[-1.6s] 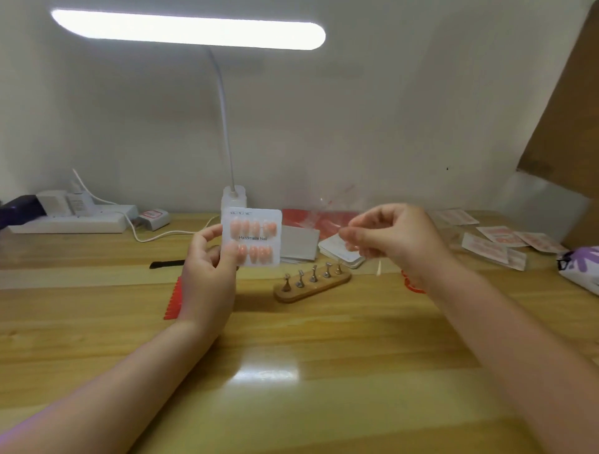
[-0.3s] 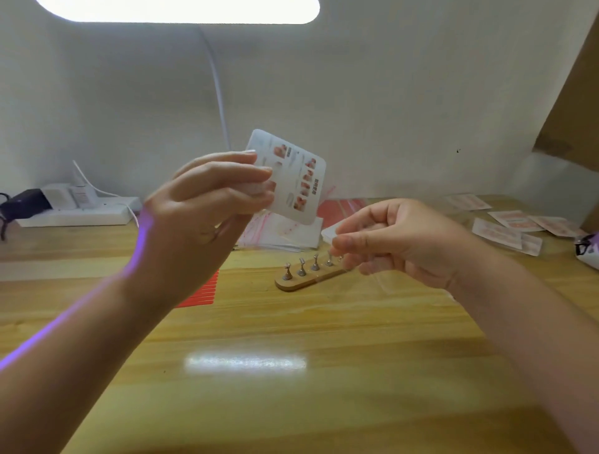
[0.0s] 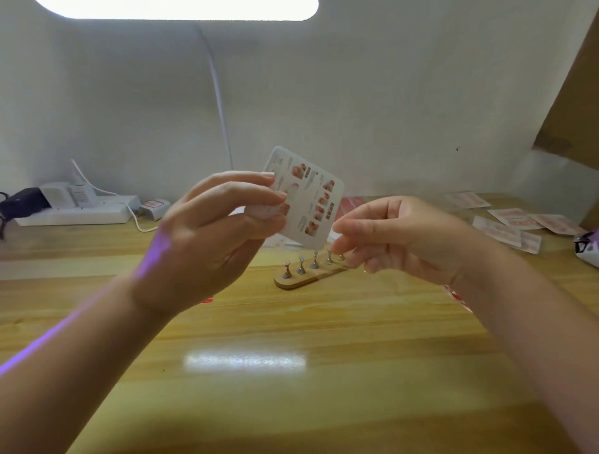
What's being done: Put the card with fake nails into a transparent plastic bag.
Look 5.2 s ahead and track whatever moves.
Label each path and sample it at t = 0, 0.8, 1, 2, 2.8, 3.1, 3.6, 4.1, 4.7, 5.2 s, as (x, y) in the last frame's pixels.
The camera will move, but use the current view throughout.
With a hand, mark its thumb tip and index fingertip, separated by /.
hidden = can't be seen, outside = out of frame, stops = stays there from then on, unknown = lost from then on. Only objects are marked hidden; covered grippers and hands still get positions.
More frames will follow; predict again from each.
white card with pink fake nails: (299, 197) (287, 181) (298, 196) (309, 234) (277, 181) (243, 150) (257, 178) (269, 174) (264, 188) (266, 179)
transparent plastic bag: (358, 259) (359, 258) (359, 258) (362, 255) (339, 237) (332, 221) (333, 195) (337, 188) (332, 190) (328, 205)
left hand: (275, 211)/(275, 221) (269, 202)/(266, 202) (275, 212)/(274, 214) (297, 235)/(279, 186) (264, 187)/(257, 175) (233, 169)/(225, 157) (240, 181)/(216, 154) (256, 184)/(247, 166) (250, 195)/(250, 178) (250, 187)/(256, 173)
right hand: (343, 234)/(333, 235) (349, 247)/(330, 240) (350, 236)/(333, 233) (345, 224)/(333, 223) (326, 239)/(326, 217) (327, 235)/(333, 201) (360, 208)/(345, 200) (360, 202)/(348, 191) (360, 199)/(345, 190) (354, 213)/(338, 199)

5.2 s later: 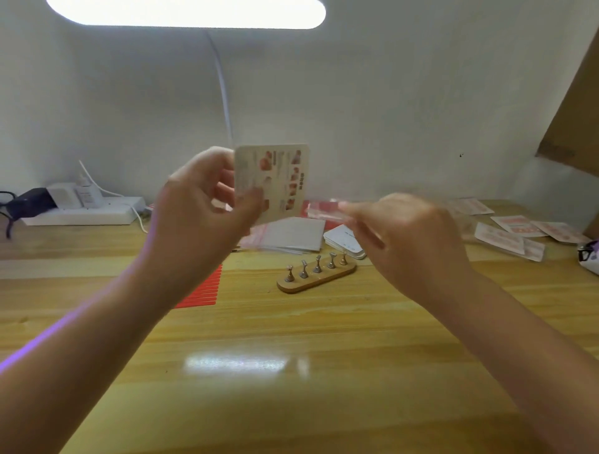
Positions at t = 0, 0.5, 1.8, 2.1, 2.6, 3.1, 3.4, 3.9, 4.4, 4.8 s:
white card with pink fake nails: (271, 183) (298, 212) (301, 215) (303, 225) (314, 224) (316, 231) (309, 218) (263, 166) (281, 172) (284, 182)
transparent plastic bag: (332, 211) (353, 264) (347, 268) (341, 271) (359, 272) (363, 282) (349, 278) (341, 223) (337, 220) (342, 214)
left hand: (256, 192)/(262, 178) (280, 211)/(289, 211) (313, 239)/(313, 228) (303, 243)/(304, 246) (255, 225)/(250, 222) (237, 235)/(242, 237) (298, 243)/(295, 242) (235, 182)/(242, 184) (244, 158)/(250, 163) (246, 158)/(255, 163)
right hand: (357, 218)/(343, 205) (330, 233)/(305, 230) (315, 228)/(320, 254) (312, 232)/(316, 256) (325, 229)/(331, 251) (329, 233)/(333, 255) (323, 231)/(328, 251) (334, 242)/(343, 211) (324, 241)/(344, 209) (346, 217)/(352, 206)

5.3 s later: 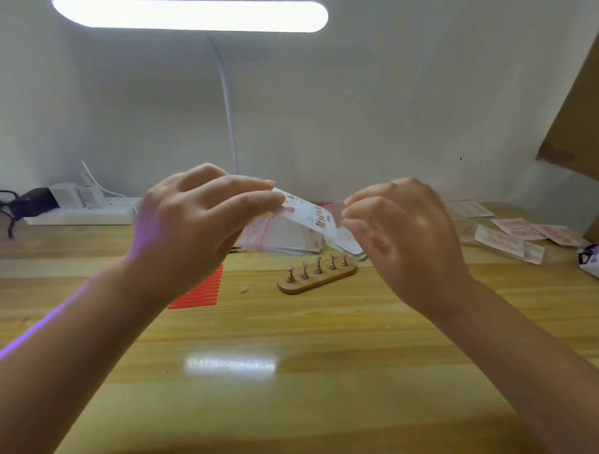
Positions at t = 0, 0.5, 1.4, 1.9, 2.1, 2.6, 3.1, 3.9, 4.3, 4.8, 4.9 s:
white card with pink fake nails: (301, 212) (315, 219) (300, 256) (330, 254) (333, 263) (333, 265) (298, 233) (297, 228) (299, 230) (304, 231) (304, 231)
transparent plastic bag: (341, 222) (338, 225) (304, 258) (326, 251) (332, 261) (330, 261) (302, 236) (304, 235) (301, 248) stops
left hand: (260, 194)/(273, 196) (276, 206)/(291, 204) (287, 222)/(290, 211) (276, 178)/(296, 210) (315, 258)/(306, 218) (304, 241)/(321, 228) (278, 221)/(296, 221) (312, 244)/(307, 239) (310, 241)/(304, 235) (311, 237)/(295, 243) (314, 241)/(294, 243)
right hand: (353, 215)/(351, 214) (344, 217)/(342, 218) (331, 235)/(316, 238) (333, 223)/(330, 222) (331, 222)/(326, 221) (326, 222)/(319, 221) (325, 219)/(318, 256) (316, 224)/(304, 243) (313, 226)/(309, 245) stops

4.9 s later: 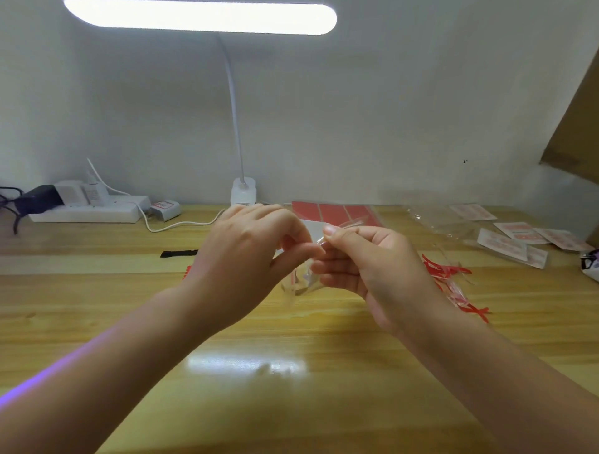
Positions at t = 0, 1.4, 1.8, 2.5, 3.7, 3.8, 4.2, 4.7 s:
white card with pink fake nails: (311, 232) (315, 232) (319, 231) (312, 241) (338, 216) (354, 214) (373, 202) (346, 324)
transparent plastic bag: (309, 252) (319, 228) (322, 226) (315, 235) (336, 216) (347, 215) (369, 205) (345, 337)
thin adhesive backing strip: hidden hidden hidden hidden (300, 210) (310, 225) (276, 218) (385, 172)
left hand: (320, 242)/(301, 243) (317, 238)/(319, 245) (313, 233)/(321, 240) (305, 246)/(312, 256) (268, 205)/(262, 205) (282, 223)/(285, 231) (272, 233)/(273, 211) (385, 178)/(383, 177)
right hand: (324, 228)/(319, 245) (329, 226)/(327, 230) (327, 226)/(327, 224) (313, 241)/(315, 237) (366, 211)/(370, 204) (375, 204)/(379, 197) (403, 195)/(409, 185) (366, 328)/(365, 326)

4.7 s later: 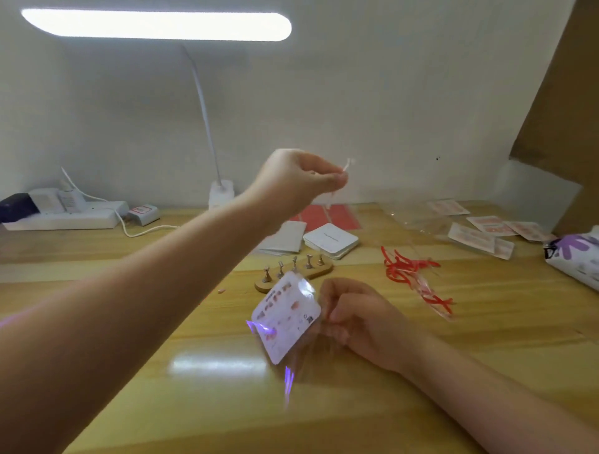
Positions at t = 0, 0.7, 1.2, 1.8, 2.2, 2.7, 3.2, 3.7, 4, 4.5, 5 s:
white card with pink fake nails: (285, 316) hidden hidden hidden hidden (297, 342) (255, 317) (255, 317) (255, 317) (255, 317) (241, 315)
transparent plastic bag: (291, 330) (292, 402) (293, 401) (294, 372) (295, 366) (296, 352) (254, 332) (254, 332) (254, 332) (254, 332) (242, 329)
thin adhesive backing strip: (344, 171) (410, 252) (412, 246) hidden hidden hidden hidden hidden hidden hidden hidden
left hand: (345, 178)/(343, 176) (411, 238)/(397, 250) (403, 249)/(401, 237) (419, 227)/(413, 225) (408, 231)/(403, 209) (366, 162)/(388, 189) (342, 167)/(367, 179) (289, 211)/(301, 210) (273, 242)/(281, 243) (232, 267)/(237, 269) (206, 338)/(255, 301)
right hand: (329, 322)/(326, 320) (321, 336)/(323, 338) (320, 339)/(315, 336) (319, 334)/(312, 337) (317, 331)/(310, 334) (316, 331)/(318, 327) (323, 263)/(343, 278) (356, 270)/(348, 257) (372, 259)/(377, 266) (400, 234)/(401, 232) (290, 336)/(259, 310)

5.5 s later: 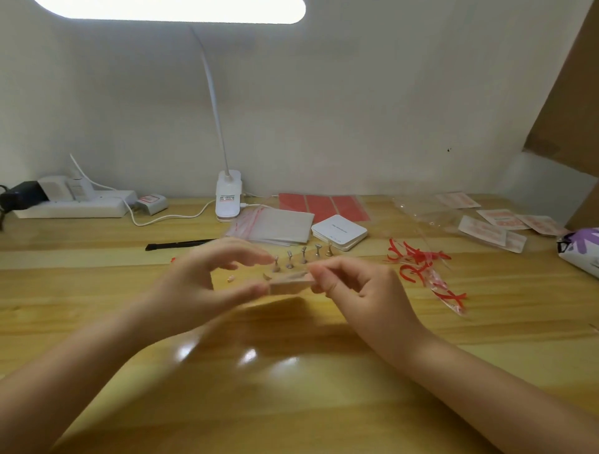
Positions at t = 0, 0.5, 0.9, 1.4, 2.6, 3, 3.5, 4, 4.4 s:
white card with pink fake nails: (288, 282) (274, 300) (283, 293) (297, 289) (291, 284) (287, 302) (273, 323) (296, 297) (348, 242)
transparent plastic bag: (288, 284) (275, 296) (284, 289) (297, 283) (292, 280) (287, 296) (275, 320) (296, 295) (348, 240)
left hand: (271, 286)/(280, 265) (259, 245)/(239, 235) (258, 240)/(262, 223) (265, 251)/(275, 234) (270, 248)/(271, 248) (266, 244)/(262, 233) (310, 299)/(301, 294) (278, 270)/(277, 263) (246, 239)/(243, 244)
right hand: (314, 271)/(304, 272) (324, 245)/(321, 259) (327, 243)/(352, 237) (333, 256)/(331, 244) (330, 252)/(331, 261) (328, 255)/(326, 261) (297, 285)/(296, 269) (326, 252)/(323, 260) (379, 216)/(379, 229)

